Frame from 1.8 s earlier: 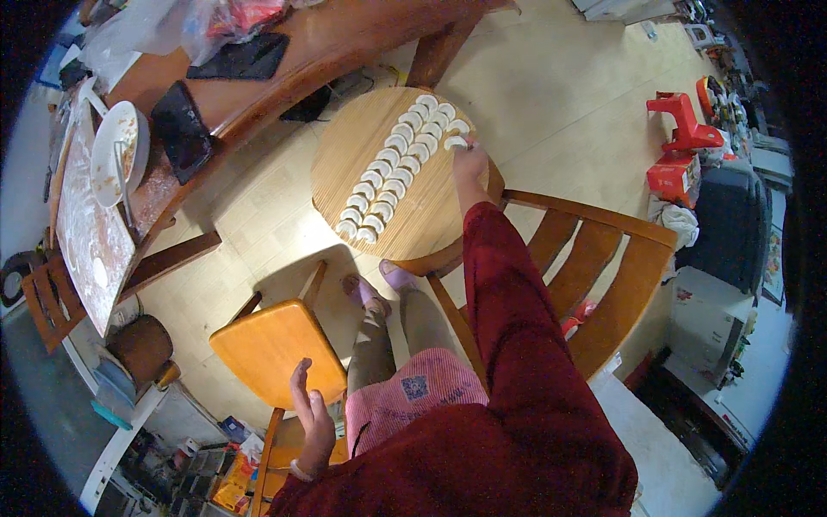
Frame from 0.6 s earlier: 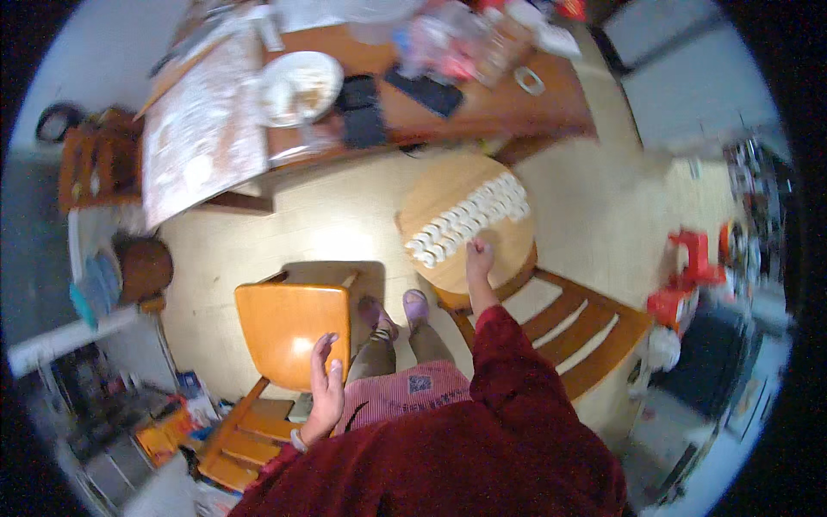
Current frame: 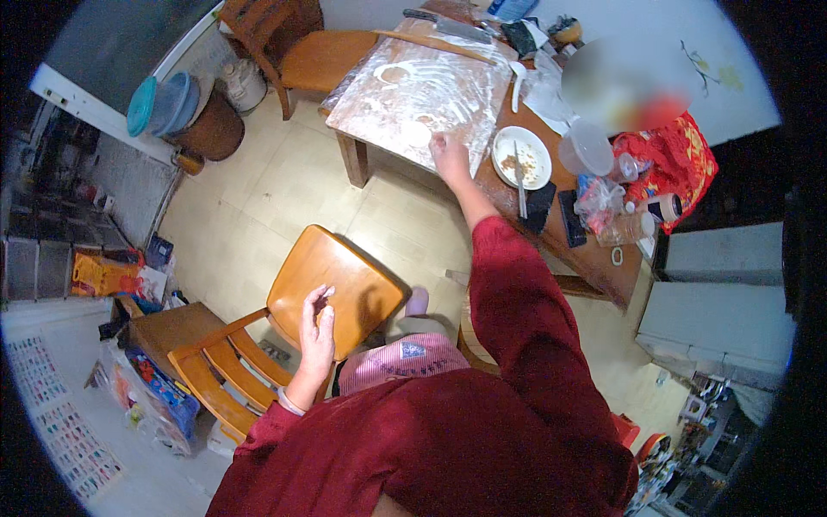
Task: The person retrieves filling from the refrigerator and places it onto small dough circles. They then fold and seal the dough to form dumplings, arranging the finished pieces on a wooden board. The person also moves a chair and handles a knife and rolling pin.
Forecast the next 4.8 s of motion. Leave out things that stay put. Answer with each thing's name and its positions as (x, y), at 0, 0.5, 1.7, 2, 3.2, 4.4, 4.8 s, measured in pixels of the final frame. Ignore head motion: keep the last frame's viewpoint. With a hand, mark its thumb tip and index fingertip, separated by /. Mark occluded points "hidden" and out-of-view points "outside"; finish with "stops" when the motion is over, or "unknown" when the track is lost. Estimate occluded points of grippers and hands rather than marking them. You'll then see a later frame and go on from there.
round dough wrapper / dumpling: (415, 134) (419, 124) (470, 148) (471, 159) (483, 156) stops
pair of metal chopsticks: (519, 181) (519, 181) (516, 172) (542, 169) (528, 174) stops
left hand: (330, 308)/(325, 288) (347, 270)/(343, 254) (448, 143)/(454, 143) (456, 157)/(456, 155) (469, 156)/(471, 151) (453, 147)/(470, 150) (458, 146)/(472, 150)
right hand: (430, 147)/(438, 142) (421, 125)/(428, 122) (523, 191)/(517, 174) (531, 171)/(532, 170) (533, 174)/(523, 181) (547, 183)/(532, 185) (546, 179)/(535, 186)

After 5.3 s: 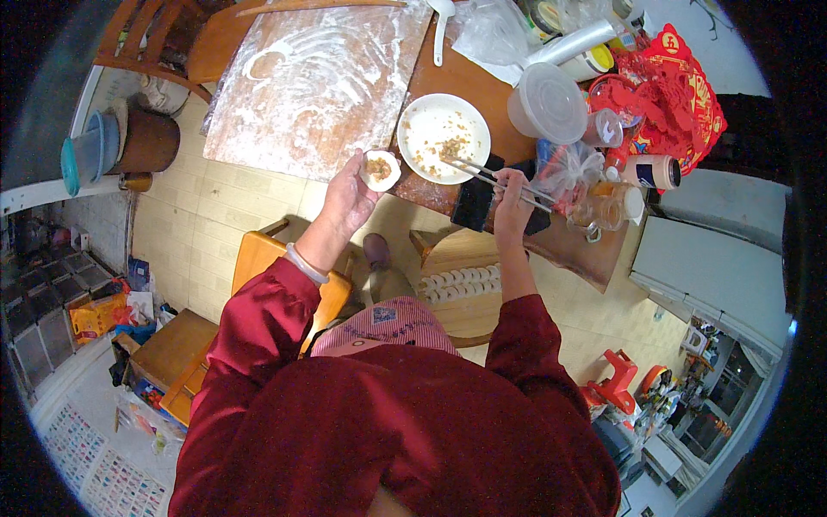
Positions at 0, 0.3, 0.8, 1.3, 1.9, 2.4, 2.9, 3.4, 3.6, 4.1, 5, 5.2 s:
pair of metal chopsticks: (498, 181) (506, 176) (507, 168) (498, 162) (516, 160) (514, 156) (501, 160) (473, 183) (472, 184) (462, 184) (456, 189) (466, 188)
right hand: (520, 171)/(501, 179) (529, 166)/(508, 172) (540, 164)/(519, 168) (504, 154)/(496, 158) (543, 151)/(518, 159) (550, 152)/(525, 157) (555, 160)/(522, 164) (514, 168)/(480, 177) (522, 171)/(489, 180) (515, 171)/(484, 182) (504, 173)/(475, 185) (512, 175)/(483, 183)

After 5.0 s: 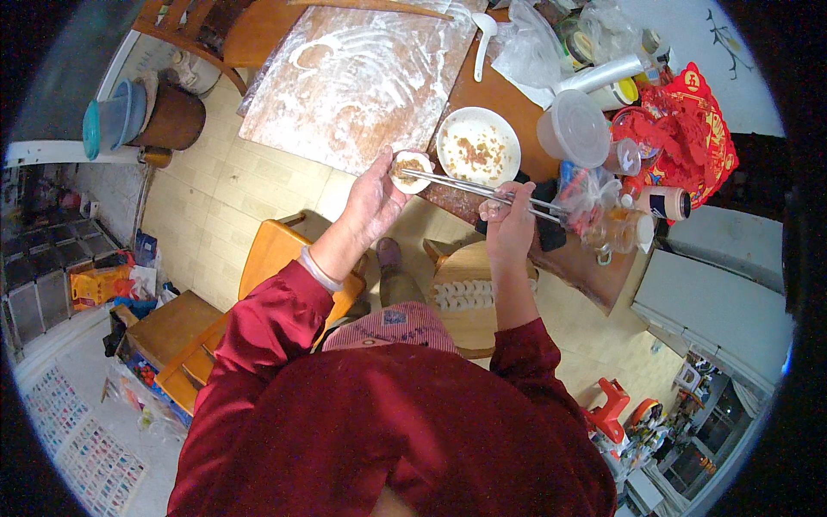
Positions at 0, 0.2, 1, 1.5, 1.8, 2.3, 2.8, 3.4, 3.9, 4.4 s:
round dough wrapper / dumpling: (411, 171) (405, 170) (389, 181) (348, 233) (323, 268) (301, 301) (283, 306) (276, 312) (284, 323) (282, 327)
left hand: (388, 147)/(412, 147) (379, 147)/(405, 146) (355, 159)/(390, 158) (341, 243)/(364, 209) (338, 274)/(346, 237) (321, 314)/(308, 269) (284, 319)/(275, 280) (280, 325)/(269, 289) (292, 334)/(281, 298) (299, 339)/(284, 298)
right hand: (529, 182)/(500, 191) (535, 184)/(508, 190) (473, 191)/(471, 173) (377, 250)/(372, 243) (338, 266)/(330, 256) (319, 298)/(309, 290) (311, 320)/(310, 298) (314, 319)/(312, 308) (312, 326)/(312, 317) (310, 328)/(304, 323)

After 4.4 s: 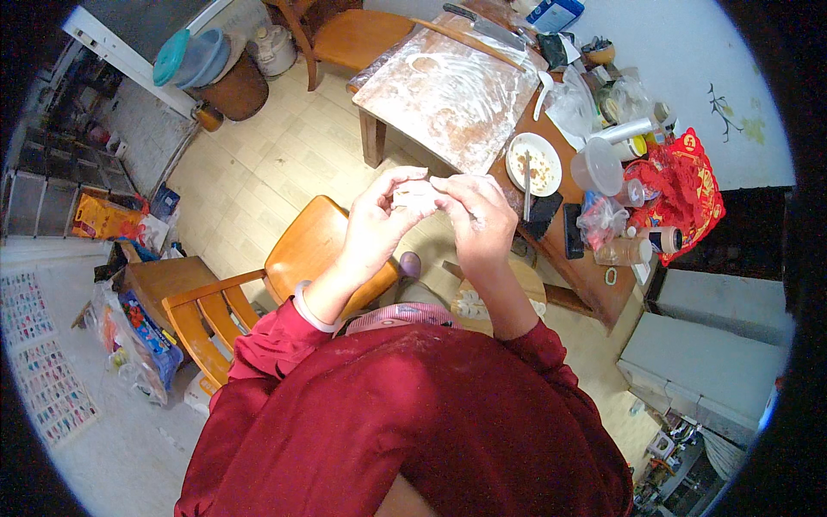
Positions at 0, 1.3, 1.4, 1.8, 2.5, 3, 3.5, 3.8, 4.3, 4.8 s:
round dough wrapper / dumpling: (416, 196) (421, 203) (418, 205) (419, 209) (419, 201) (410, 191) (404, 185) (402, 184) (410, 205) (396, 206)
left hand: (429, 209)/(424, 176) (430, 218)/(431, 204) (431, 220)/(430, 205) (429, 223)/(427, 211) (427, 209)/(430, 193) (417, 199)/(416, 183) (408, 189)/(405, 175) (406, 188)/(404, 174) (414, 209)/(419, 188) (392, 211)/(399, 196)
right hand: (445, 197)/(445, 189) (436, 207)/(436, 199) (433, 206)/(434, 199) (433, 206)/(432, 198) (442, 190)/(440, 185) (436, 185)/(437, 184) (429, 192)/(433, 198) (426, 197)/(426, 198) (412, 191)/(413, 184) (418, 197)/(420, 196)

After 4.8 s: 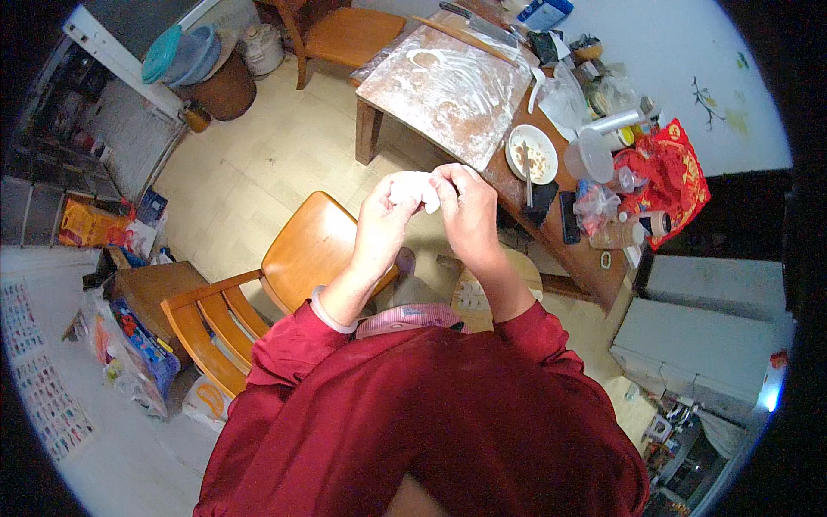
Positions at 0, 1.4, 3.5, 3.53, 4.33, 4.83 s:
round dough wrapper / dumpling: (416, 190) (531, 280) (523, 308) (523, 308) hidden hidden
wooden slat-back chair: (287, 265) hidden (294, 295) (296, 295) (380, 240) (422, 214)
left hand: (414, 194)/(419, 179) (522, 275)/(527, 268) (198, 366)/(205, 357) (203, 362)/(209, 353) (336, 246)/(327, 229) (381, 226)/(377, 209)
right hand: (441, 179)/(441, 178) (511, 283)/(524, 270) (306, 343)/(311, 359) (306, 343)/(308, 360) (392, 302)/(377, 293) (434, 263)/(422, 261)

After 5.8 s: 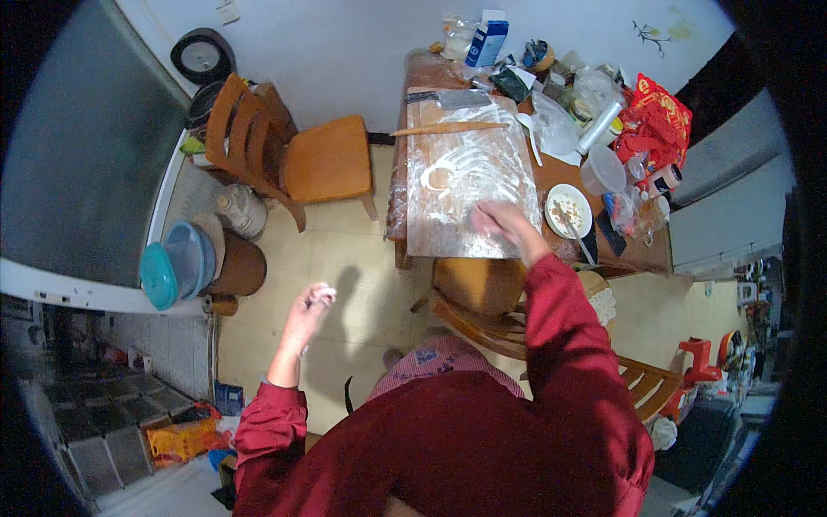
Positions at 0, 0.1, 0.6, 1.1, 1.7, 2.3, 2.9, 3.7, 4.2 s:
wooden rolling pin: (448, 128) (448, 128) (450, 138) (443, 177) (440, 210) (442, 170) (471, 173) (468, 186) (468, 186)
cleaver with black handle: (452, 98) (452, 98) (452, 98) (442, 104) (446, 121) (437, 144) (419, 141) (358, 144) (293, 121)
left hand: (329, 299)/(331, 286) (317, 263)/(319, 251) (280, 194)/(286, 184) (399, 105)/(396, 96) (428, 125)/(429, 136) (419, 150)/(422, 166) (377, 165)/(381, 173) (323, 186)/(329, 192) (267, 159)/(275, 161)
right hand: (479, 203)/(476, 212) (451, 160)/(448, 169) (439, 136)/(463, 139) (437, 176)/(448, 182) (432, 215)/(440, 219) (424, 198)/(449, 191) (457, 186)/(468, 180) (433, 189)/(429, 185) (368, 191)/(366, 191)

